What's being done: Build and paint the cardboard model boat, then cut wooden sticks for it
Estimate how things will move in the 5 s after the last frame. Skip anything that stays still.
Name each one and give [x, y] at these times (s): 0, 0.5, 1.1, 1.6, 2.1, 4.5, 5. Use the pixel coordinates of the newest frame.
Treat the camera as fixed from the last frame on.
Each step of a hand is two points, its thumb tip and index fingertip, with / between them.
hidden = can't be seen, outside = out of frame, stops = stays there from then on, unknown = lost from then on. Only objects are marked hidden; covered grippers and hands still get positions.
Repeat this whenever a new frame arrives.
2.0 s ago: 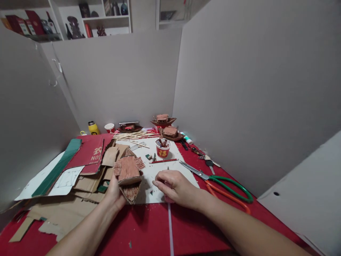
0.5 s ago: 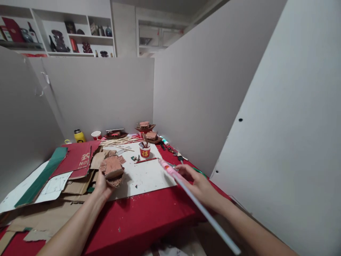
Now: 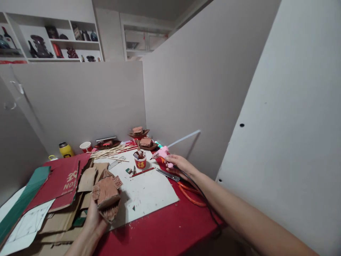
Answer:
brown cardboard model boat: [108, 194] [114, 197] [114, 202] [110, 202] [110, 200] hidden hidden
left hand: [103, 190]/[108, 181] [108, 191]/[114, 186] [106, 192]/[113, 188] [102, 193]/[107, 190] [105, 194]/[109, 185] unknown
right hand: [164, 156]/[162, 156] [157, 156]/[155, 156] [161, 162]/[159, 162] [175, 161]/[172, 158] [200, 190]/[187, 180] unknown

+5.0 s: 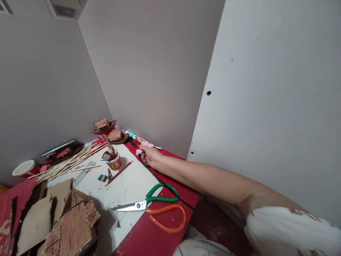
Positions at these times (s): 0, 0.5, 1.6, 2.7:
brown cardboard model boat: hidden [76, 239] [76, 245] [81, 246]
pink hot glue gun: hidden [145, 146] [145, 154] [145, 154]
green and orange scissors: [148, 205] [148, 205] [150, 201] [127, 210]

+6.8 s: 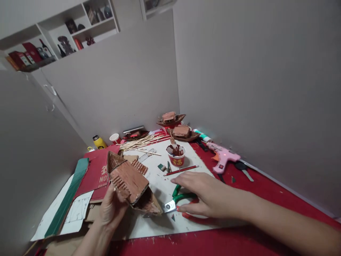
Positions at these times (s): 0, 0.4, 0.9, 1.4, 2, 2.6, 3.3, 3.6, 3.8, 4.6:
brown cardboard model boat: [131, 185] [144, 177] [155, 185] [155, 192] [152, 188] [154, 190] stops
green and orange scissors: [176, 204] [171, 199] [171, 199] [171, 199] [172, 200] [175, 203] [178, 213] [180, 225] [181, 232] [176, 238]
left hand: [116, 180]/[121, 171] [136, 186]/[132, 166] [141, 206]/[131, 178] [137, 208]/[133, 197] [135, 198]/[132, 194] [136, 198]/[129, 186] [132, 197]/[131, 189] [113, 199]/[111, 190] [108, 201]/[106, 193] [105, 206]/[98, 199]
right hand: [182, 213]/[173, 188] [175, 218]/[165, 165] [187, 206]/[166, 160] [183, 208]/[163, 173] [210, 206]/[202, 200] [216, 215]/[205, 210] [219, 217]/[209, 214] [222, 221]/[211, 220] [224, 228]/[211, 224] [234, 245]/[210, 230]

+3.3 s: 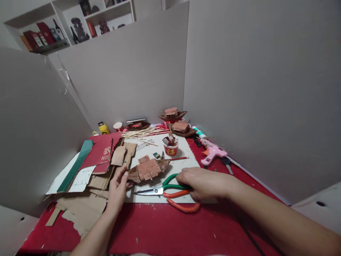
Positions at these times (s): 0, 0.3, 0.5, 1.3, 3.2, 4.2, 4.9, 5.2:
green and orange scissors: [164, 191] [164, 200] [164, 204] [159, 205] hidden [98, 165] stops
left hand: [128, 171]/[128, 167] [112, 170]/[111, 164] [109, 171]/[107, 165] [106, 175]/[101, 169] unknown
right hand: [195, 194]/[188, 192] [197, 197]/[188, 195] [197, 201]/[188, 198] [199, 207]/[184, 199] [190, 154]/[196, 163] [173, 144]/[170, 137] [177, 133]/[177, 137] [174, 137]/[174, 138]

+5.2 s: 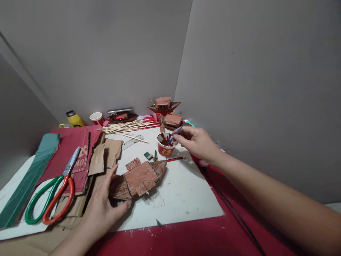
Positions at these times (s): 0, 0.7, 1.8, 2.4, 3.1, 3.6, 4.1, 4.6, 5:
brown cardboard model boat: [140, 180] [133, 185] [110, 171] [132, 181] [142, 193] [143, 195] [147, 194] [141, 193] [144, 194]
thin blue paintbrush: [175, 134] hidden [192, 138] [193, 133] [212, 156] [205, 196] [204, 202] [215, 190] [208, 204]
left hand: [127, 198]/[117, 166] [104, 208]/[108, 165] [92, 162]/[105, 151] [118, 171]/[131, 168] [127, 176]/[143, 174] [128, 178]/[145, 174] [129, 178]/[143, 172] [124, 178]/[140, 174] [127, 178]/[143, 174]
right hand: [173, 135]/[172, 137] [186, 188]/[171, 141] [202, 136]/[195, 131] [194, 131]/[185, 133] [240, 139]/[224, 147] [234, 189]/[219, 194] [230, 200]/[211, 205] [235, 185]/[222, 190] [229, 201]/[215, 202]

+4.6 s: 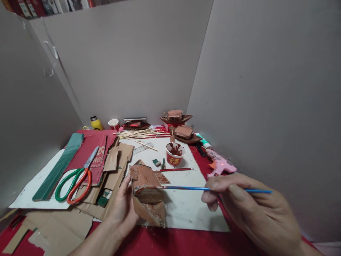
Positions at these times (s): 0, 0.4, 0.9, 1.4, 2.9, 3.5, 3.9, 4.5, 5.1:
thin blue paintbrush: [209, 189] [202, 199] [194, 199] [206, 204] [208, 208] [221, 218] [215, 218] [216, 216] [230, 216]
right hand: [227, 187]/[215, 189] [221, 199]/[207, 197] [212, 200]/[197, 199] [224, 206]/[207, 205] [227, 212]/[212, 216] [233, 223]/[224, 228] [229, 225]/[219, 226] [227, 219]/[218, 221] [237, 221]/[228, 218]

